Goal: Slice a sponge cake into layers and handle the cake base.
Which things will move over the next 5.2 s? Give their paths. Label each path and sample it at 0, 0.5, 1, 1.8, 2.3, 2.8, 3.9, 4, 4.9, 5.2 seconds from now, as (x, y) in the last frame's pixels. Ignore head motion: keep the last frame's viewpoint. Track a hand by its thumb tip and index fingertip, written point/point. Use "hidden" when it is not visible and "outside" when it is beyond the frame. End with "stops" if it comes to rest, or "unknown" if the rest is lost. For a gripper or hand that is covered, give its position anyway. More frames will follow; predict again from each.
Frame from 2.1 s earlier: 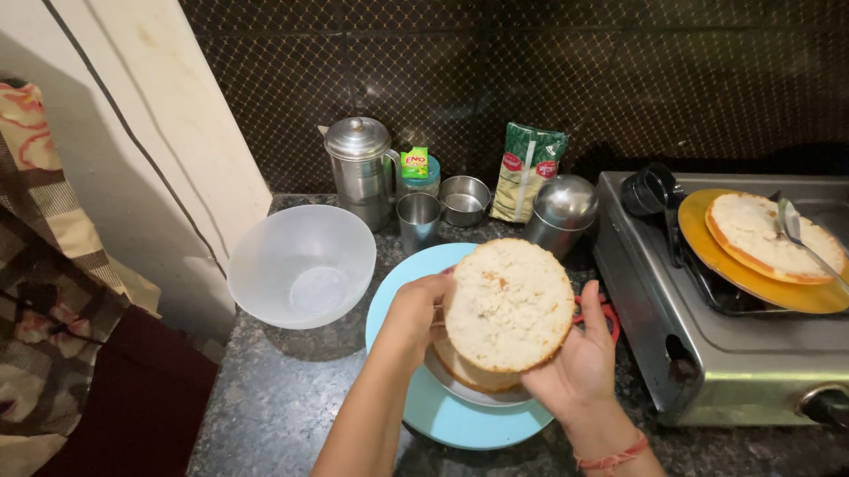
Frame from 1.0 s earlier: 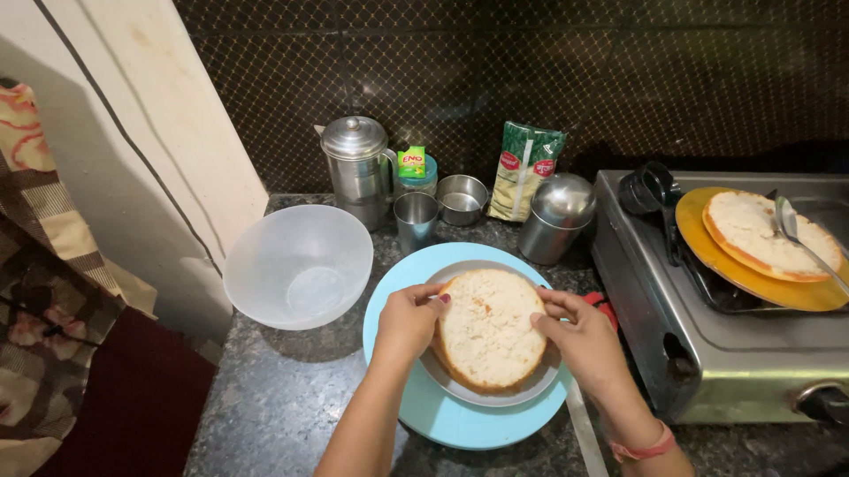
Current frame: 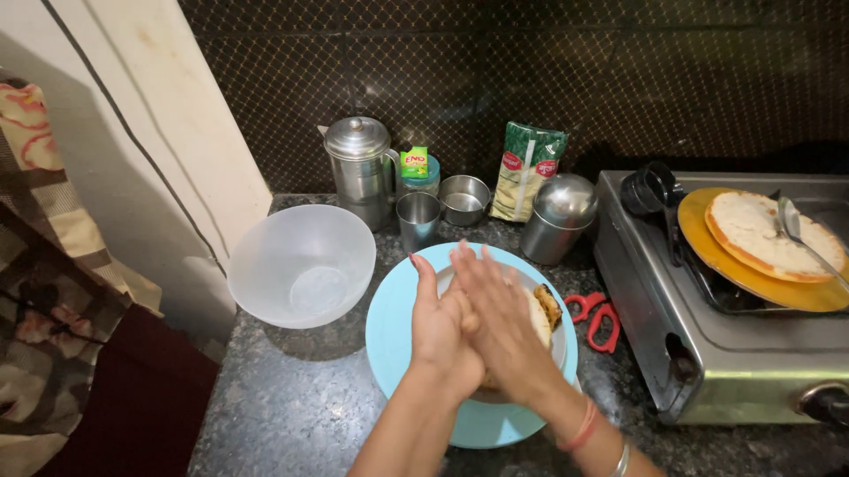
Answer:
round sponge cake layer: (537, 322) (537, 322) (480, 327) (499, 314) (499, 291) (495, 301) (469, 289) (469, 289) (492, 300) (490, 301)
round sponge cake base layer: hidden hidden hidden hidden (490, 321) (484, 354) hidden hidden (486, 355) (483, 357)
grey plate: (511, 334) (511, 334) (511, 334) (511, 334) (499, 320) (489, 312) stops
left hand: (410, 262)/(477, 249) (469, 280)/(453, 270) (457, 250)/(453, 272) (428, 232)/(446, 249) (412, 242)/(439, 255) (442, 250)/(454, 259) (534, 278)/(536, 253) (532, 275)/(533, 252) (442, 295)/(432, 273) (439, 299)/(431, 277)
right hand: (463, 319)/(457, 259) (540, 306)/(545, 278) (460, 387)/(479, 319) (479, 357)/(494, 302) (504, 335)/(518, 281) (490, 360)/(496, 308) (511, 318)/(493, 314) (507, 318)/(494, 316) (530, 296)/(549, 273) (522, 299)/(545, 274)

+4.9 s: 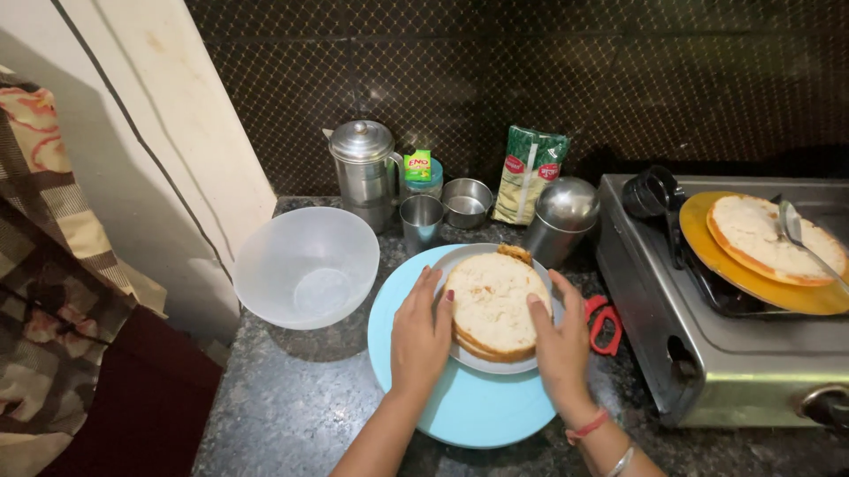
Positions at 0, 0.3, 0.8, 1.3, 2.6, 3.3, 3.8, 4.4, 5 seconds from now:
round sponge cake layer: (496, 302) (495, 303) (492, 308) (485, 307) (493, 317) (494, 315) (490, 319) (483, 324) (483, 324)
round sponge cake base layer: (491, 356) (487, 358) (484, 363) (473, 361) hidden hidden hidden hidden hidden
right hand: (534, 298)/(553, 276) (527, 301)/(549, 276) (528, 302)/(545, 283) (523, 305)/(537, 289) (537, 310)/(544, 302) (540, 303)/(544, 295) (539, 304)/(545, 294) (531, 311)/(534, 293) (529, 315)/(533, 294)

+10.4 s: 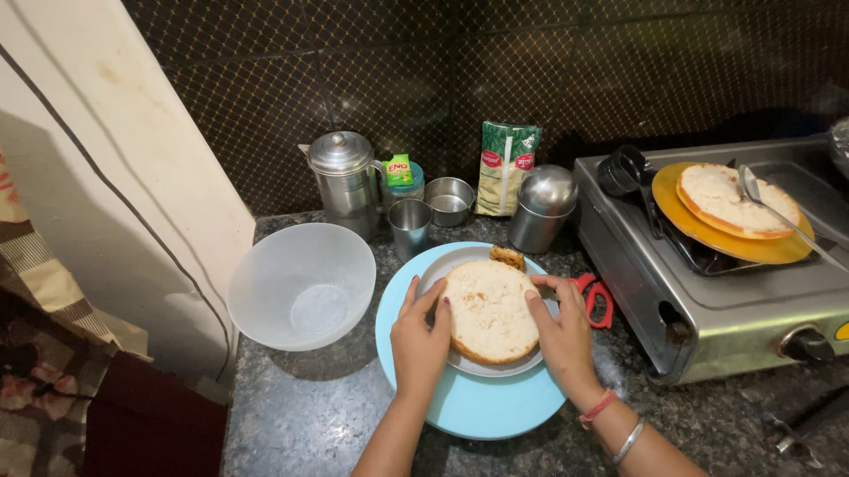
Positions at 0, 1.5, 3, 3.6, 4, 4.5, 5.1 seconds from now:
left hand: (444, 302)/(441, 278) (438, 292)/(442, 287) (434, 265)/(477, 252) (463, 271)/(472, 259) (423, 276)/(400, 270) (416, 289)/(404, 286) (400, 297)/(406, 294)
right hand: (531, 293)/(535, 283) (531, 293)/(534, 282) (467, 306)/(452, 263) (524, 258)/(518, 235) (550, 299)/(549, 279) (551, 305)/(550, 285) (560, 305)/(553, 288)

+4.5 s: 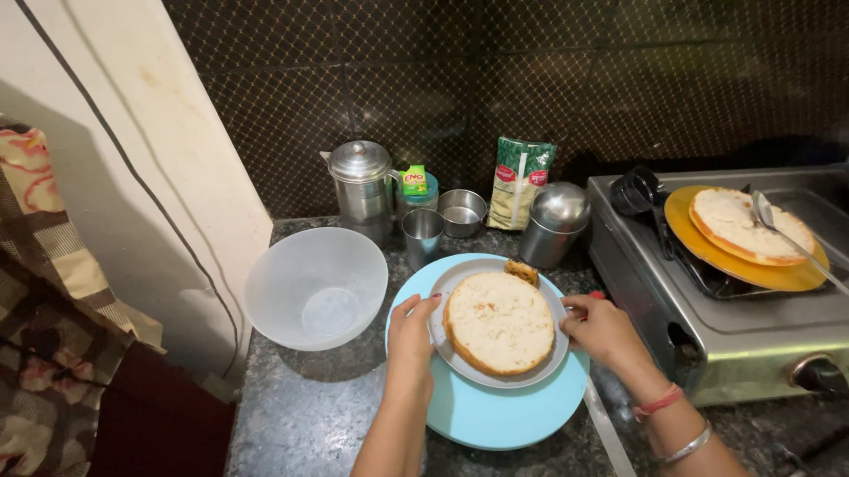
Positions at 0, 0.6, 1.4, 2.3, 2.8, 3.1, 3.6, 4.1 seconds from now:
round sponge cake layer: (499, 322) (505, 320) (515, 306) (551, 288) (561, 274) (540, 277) (541, 262) (527, 270)
grey plate: (499, 323) (505, 321) (513, 304) (523, 298) (502, 306) (510, 305) (513, 297) (512, 295)
left hand: (433, 300)/(419, 296) (416, 307)/(421, 305) (438, 282)/(468, 287) (439, 272)/(465, 263) (430, 285)/(461, 275) (424, 288)/(459, 274) (415, 291)/(455, 272) (409, 293)/(451, 273)
right hand: (565, 324)/(564, 303) (574, 324)/(566, 307) (591, 297)/(578, 282) (609, 281)/(585, 265) (502, 352)/(507, 300) (495, 374)/(504, 329) (500, 370)/(505, 344) (494, 382)/(494, 350)

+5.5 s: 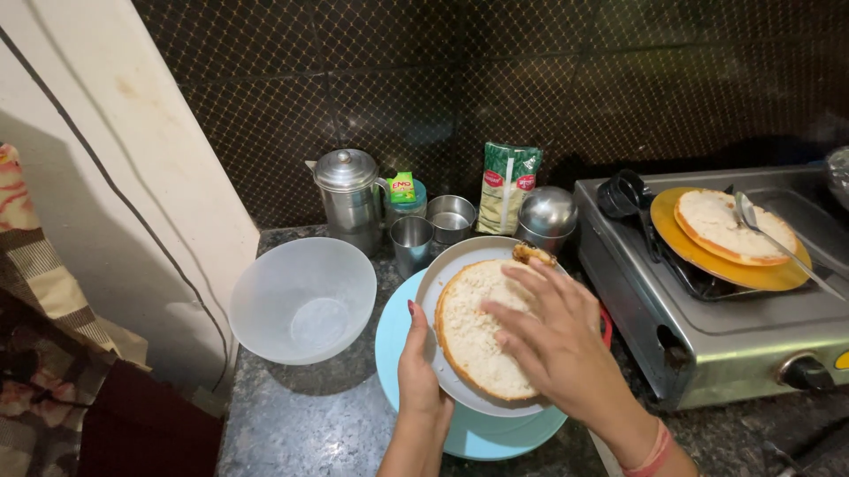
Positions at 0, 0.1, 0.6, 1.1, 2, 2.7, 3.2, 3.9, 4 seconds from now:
round sponge cake layer: (494, 329) (494, 328) (490, 318) (497, 304) (500, 327) (506, 326) (527, 319) (606, 310) (613, 310)
grey plate: (501, 326) (500, 325) (494, 320) (497, 331) (500, 330) (506, 327) (525, 320) (605, 311) (611, 311)
left hand: (410, 308)/(450, 293) (409, 308)/(448, 294) (404, 305)/(439, 291) (412, 311)/(451, 303) (413, 308)/(452, 302) (418, 304)/(453, 298) (438, 295)/(472, 289) (518, 273)/(546, 278) (526, 271)/(552, 277)
right hand: (502, 338)/(489, 306) (500, 344)/(490, 322) (489, 371)/(490, 321) (506, 344)/(506, 319) (526, 337)/(526, 322) (551, 321)/(553, 306) (593, 311)/(593, 283) (784, 298)/(768, 298) (775, 295)/(762, 296)

